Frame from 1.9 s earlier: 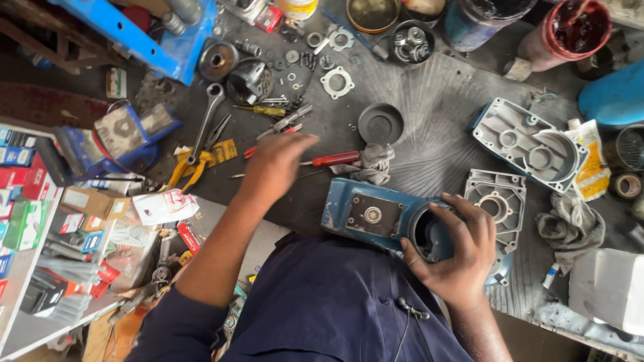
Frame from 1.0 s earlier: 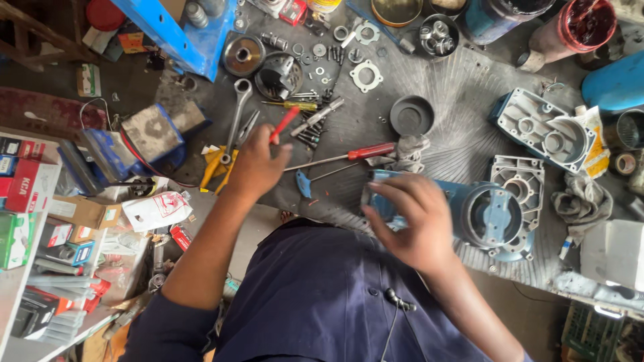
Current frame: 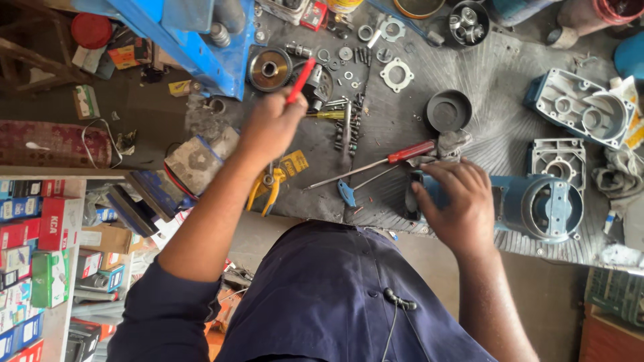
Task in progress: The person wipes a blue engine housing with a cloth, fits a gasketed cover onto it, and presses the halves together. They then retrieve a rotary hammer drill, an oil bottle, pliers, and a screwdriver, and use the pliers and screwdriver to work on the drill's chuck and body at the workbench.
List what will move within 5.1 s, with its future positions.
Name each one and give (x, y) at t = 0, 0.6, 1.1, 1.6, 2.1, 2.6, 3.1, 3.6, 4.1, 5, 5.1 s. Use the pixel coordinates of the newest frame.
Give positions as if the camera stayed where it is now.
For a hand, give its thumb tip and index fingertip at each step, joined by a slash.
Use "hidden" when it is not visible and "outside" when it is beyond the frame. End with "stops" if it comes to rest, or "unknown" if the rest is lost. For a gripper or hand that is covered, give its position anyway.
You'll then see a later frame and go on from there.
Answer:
blue engine housing: (500, 204) (512, 196) (513, 193) (515, 199) (513, 202) (514, 202) (518, 199) stops
red utility knife: (300, 81) (352, 140) (268, 40) (270, 59) stops
slim silver knife: (347, 129) (351, 119) (268, 18) (266, 51) stops
small yellow screwdriver: (328, 115) (328, 115) (328, 115) (328, 115) (346, 116) (308, 125) (309, 128) stops
left hand: (303, 103)/(301, 111) (346, 146)/(331, 142) (260, 53)/(254, 44) (341, 172)/(335, 164) (334, 122)/(333, 121) (318, 128)/(302, 120) (324, 104)/(314, 103) (350, 177)/(344, 175) (358, 140)/(361, 128) (357, 111)/(352, 114) (351, 104)/(348, 111)
right hand: (417, 184)/(425, 167) (406, 195)/(415, 181) (433, 169)/(445, 153) (434, 174)/(444, 160) (434, 177)/(443, 165) (435, 174)/(443, 164) (440, 171)/(447, 161) (442, 169)/(450, 162) stops

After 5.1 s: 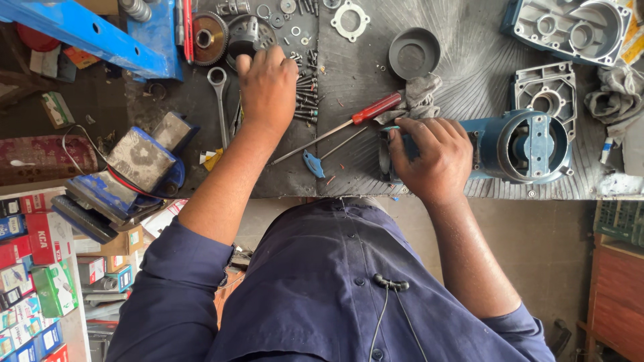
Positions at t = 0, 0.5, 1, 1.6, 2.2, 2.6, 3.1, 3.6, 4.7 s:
left hand: (289, 69)/(288, 78) (299, 72)/(296, 76) (307, 80)/(314, 74) (303, 83)/(310, 78) (318, 110)/(315, 97) (310, 71)/(308, 75) (313, 113)/(299, 88) (285, 88)/(281, 58) (296, 173)/(302, 154)

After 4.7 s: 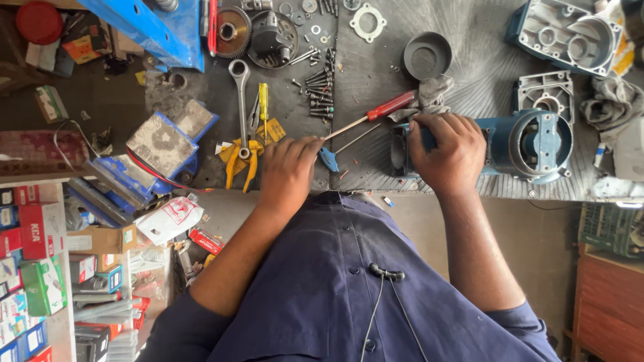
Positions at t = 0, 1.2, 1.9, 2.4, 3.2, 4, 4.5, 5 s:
blue engine housing: (489, 146) (499, 147) (497, 141) (512, 140) (496, 141) (473, 166) (471, 181) (499, 170)
long red-handled screwdriver: (370, 116) (367, 113) (384, 103) stops
round black cap: (427, 56) (427, 56) (427, 56) (410, 21) (390, 3) stops
left hand: (312, 159)/(319, 140) (355, 145)/(351, 141) (361, 34)/(355, 31) (393, 47)/(392, 44) (485, 185)/(501, 101) (420, 166)/(390, 143) (404, 188)/(378, 174) (420, 128)/(449, 106)
right hand: (414, 124)/(418, 121) (414, 131)/(423, 123) (414, 132)/(420, 124) (423, 160)/(429, 139) (552, 145)/(589, 120) (555, 164)/(538, 164) (560, 183)/(526, 159) (589, 196)/(535, 179)

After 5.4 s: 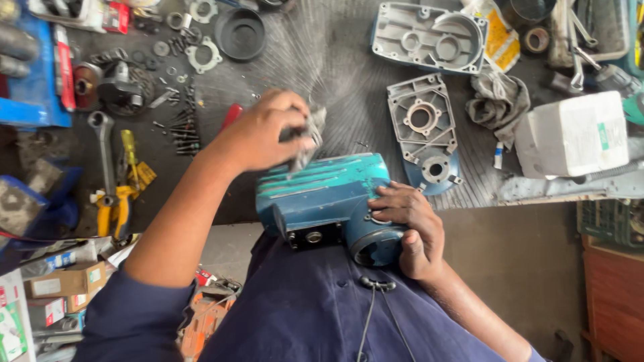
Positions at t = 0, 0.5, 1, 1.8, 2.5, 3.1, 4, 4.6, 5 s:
blue engine housing: (328, 203) (329, 201) (336, 198) (323, 175) (319, 163) (326, 137) (311, 136) (322, 139) (316, 137)
grey wiping cloth: (307, 136) (288, 192) (325, 201) (253, 156) (241, 199) (269, 102) (316, 123) (255, 121) (288, 127)
left hand: (311, 151)/(304, 134) (278, 204)/(295, 200) (316, 230)/(321, 218) (242, 163)/(243, 149) (236, 209)/(236, 199) (272, 121)/(265, 105) (324, 159)/(329, 139) (261, 154)/(263, 143) (286, 152)/(293, 135)
right hand: (409, 235)/(377, 215) (399, 218)/(375, 210) (407, 223)/(375, 209) (403, 131)/(365, 132) (349, 195)/(359, 114) (351, 121)/(367, 67) (346, 121)/(366, 68) (347, 126)/(367, 84) (349, 123)/(365, 82)

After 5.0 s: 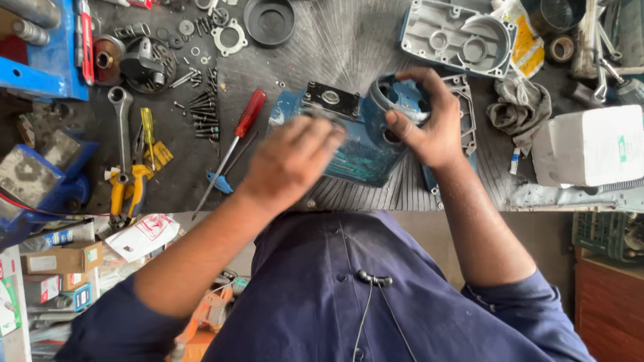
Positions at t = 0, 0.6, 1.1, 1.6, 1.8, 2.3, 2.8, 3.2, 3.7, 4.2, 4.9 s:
blue engine housing: (350, 131) (335, 162) (323, 167) (347, 198) (350, 212) (327, 205) (334, 216) (337, 211) (328, 214) (325, 209) (319, 198)
grey wiping cloth: (320, 119) (299, 146) (242, 166) (305, 168) (335, 187) (261, 188) (363, 196) (358, 189) (340, 158) (322, 127) (333, 35)
left hand: (321, 143)/(330, 127) (278, 156)/(290, 128) (234, 158)/(228, 142) (297, 188)/(320, 185) (328, 202)/(352, 200) (242, 187)/(260, 193) (352, 190)/(373, 195) (360, 181)/(375, 184) (364, 212)/(361, 209) (306, 139)/(322, 122) (263, 184)/(276, 176)
right hand: (388, 119)/(403, 80) (357, 197)/(390, 136) (352, 208)/(393, 146) (328, 256)/(390, 213) (326, 258)/(389, 225) (326, 259)/(389, 241) (318, 265)/(391, 245) (323, 256)/(396, 240) (326, 250)/(395, 229) (379, 275)/(417, 241) (363, 256)/(380, 203)

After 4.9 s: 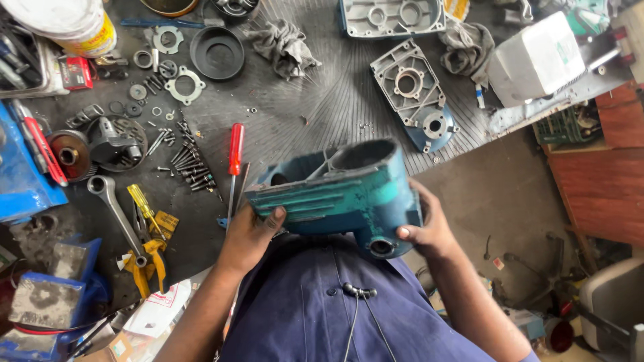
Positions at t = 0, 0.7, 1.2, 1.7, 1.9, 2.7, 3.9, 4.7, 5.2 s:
blue engine housing: (337, 199) (314, 167) (347, 174) (344, 174) (340, 170) (351, 146) (359, 135) (363, 128) (353, 112)
grey wiping cloth: (284, 48) (284, 48) (284, 48) (284, 48) (284, 48) (284, 48) (284, 48) (290, 45) (372, 148)
left hand: (283, 209)/(286, 197) (273, 209)/(231, 156) (297, 207)/(262, 155) (297, 204)/(255, 154) (290, 200)/(244, 153) (368, 207)/(327, 159) (356, 188)/(337, 148) (294, 82)/(305, 45) (374, 180)/(360, 143)
right hand: (401, 232)/(389, 180) (379, 217)/(388, 132) (398, 195)/(398, 144) (397, 197)/(396, 147) (394, 196)/(392, 146) (381, 218)/(414, 173) (379, 211)/(412, 172) (393, 193)/(420, 156) (367, 189)/(402, 143)

